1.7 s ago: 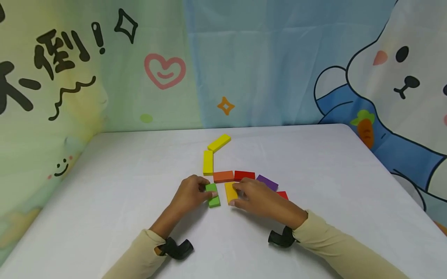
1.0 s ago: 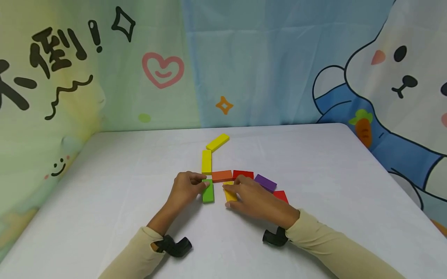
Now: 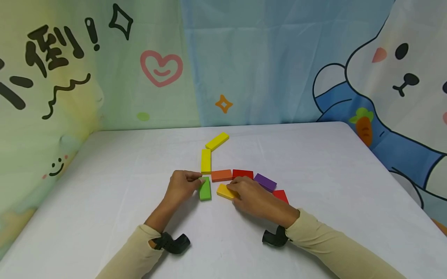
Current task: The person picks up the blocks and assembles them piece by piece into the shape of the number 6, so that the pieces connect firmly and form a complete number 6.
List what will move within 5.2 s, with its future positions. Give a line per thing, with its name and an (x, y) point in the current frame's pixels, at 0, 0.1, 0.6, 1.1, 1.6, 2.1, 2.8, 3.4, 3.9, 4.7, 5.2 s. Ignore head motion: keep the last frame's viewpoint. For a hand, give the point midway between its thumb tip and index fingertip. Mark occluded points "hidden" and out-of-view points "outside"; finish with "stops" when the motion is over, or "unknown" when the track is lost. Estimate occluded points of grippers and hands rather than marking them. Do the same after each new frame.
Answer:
golden yellow block: (226, 192) (225, 192) (222, 197) (218, 200) stops
right hand: (234, 191) (234, 191) (230, 195) (226, 199) (225, 201) (224, 202) (223, 202) (222, 203) (226, 196) (255, 195) (279, 195)

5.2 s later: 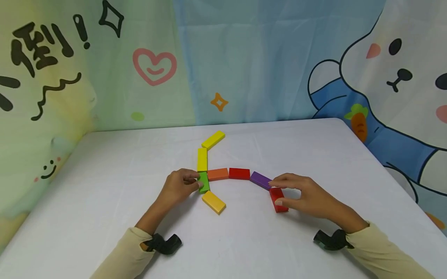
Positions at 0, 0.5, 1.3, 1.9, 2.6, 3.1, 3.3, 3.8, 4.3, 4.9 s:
red block: (279, 200) (279, 200) (278, 200) (277, 200) (278, 200) (276, 200) (272, 200) (268, 203) (257, 203) (249, 205)
left hand: (207, 179) (210, 182) (212, 183) (216, 190) stops
right hand: (276, 193) (282, 194) (281, 198) (280, 199) (281, 199) (278, 198) (275, 198) (270, 201) (261, 201) (250, 202)

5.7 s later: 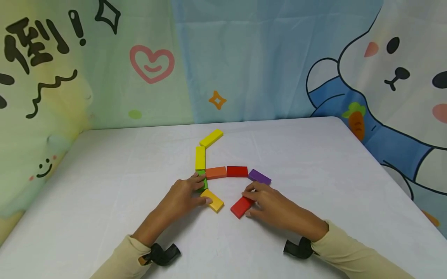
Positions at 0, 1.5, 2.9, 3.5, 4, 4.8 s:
right hand: (249, 202) (246, 204) (244, 206) (248, 194) (263, 180) (262, 178)

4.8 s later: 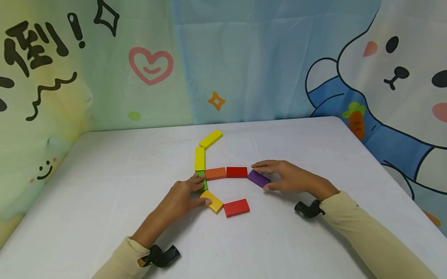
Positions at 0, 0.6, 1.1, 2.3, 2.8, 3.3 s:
purple block: (259, 179) (260, 181) (259, 183) (254, 186) (252, 187) (251, 187)
right hand: (262, 178) (262, 180) (261, 183) (254, 186) stops

